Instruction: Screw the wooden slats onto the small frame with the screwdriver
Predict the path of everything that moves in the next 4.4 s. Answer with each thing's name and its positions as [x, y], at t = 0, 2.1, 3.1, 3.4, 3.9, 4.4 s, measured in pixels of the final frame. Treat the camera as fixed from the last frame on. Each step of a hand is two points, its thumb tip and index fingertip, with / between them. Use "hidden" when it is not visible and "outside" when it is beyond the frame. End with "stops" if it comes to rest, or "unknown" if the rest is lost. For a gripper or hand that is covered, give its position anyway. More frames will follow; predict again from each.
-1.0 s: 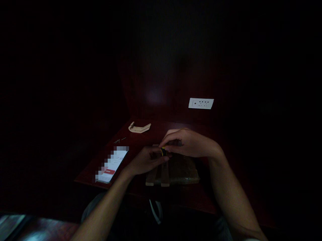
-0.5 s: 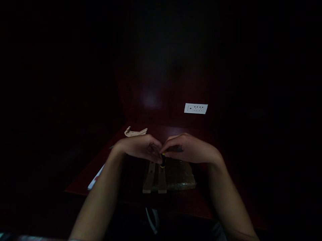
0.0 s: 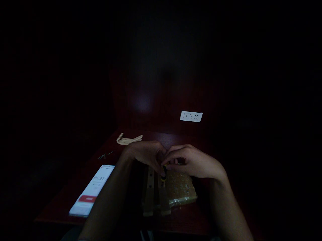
left hand: [165, 179]/[167, 171] [162, 170]/[165, 167] [165, 182]/[163, 176] stops
right hand: [169, 169]/[161, 167] [172, 172]/[158, 169] [169, 171]/[159, 171] [170, 174]/[159, 172] stops

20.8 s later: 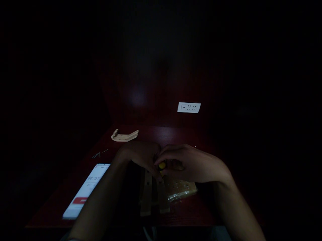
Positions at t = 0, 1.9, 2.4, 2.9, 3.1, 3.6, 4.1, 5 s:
yellow and black screwdriver: [162, 167] [163, 173] [161, 170] [164, 169] [162, 173] [163, 173] [160, 176] [161, 175]
right hand: [165, 173]/[155, 169] [165, 178]/[154, 172] [160, 178]/[156, 173] [158, 177]/[162, 172] [157, 181]/[154, 180] [164, 172]/[163, 173] [155, 177]/[159, 170] [160, 178]/[161, 172]

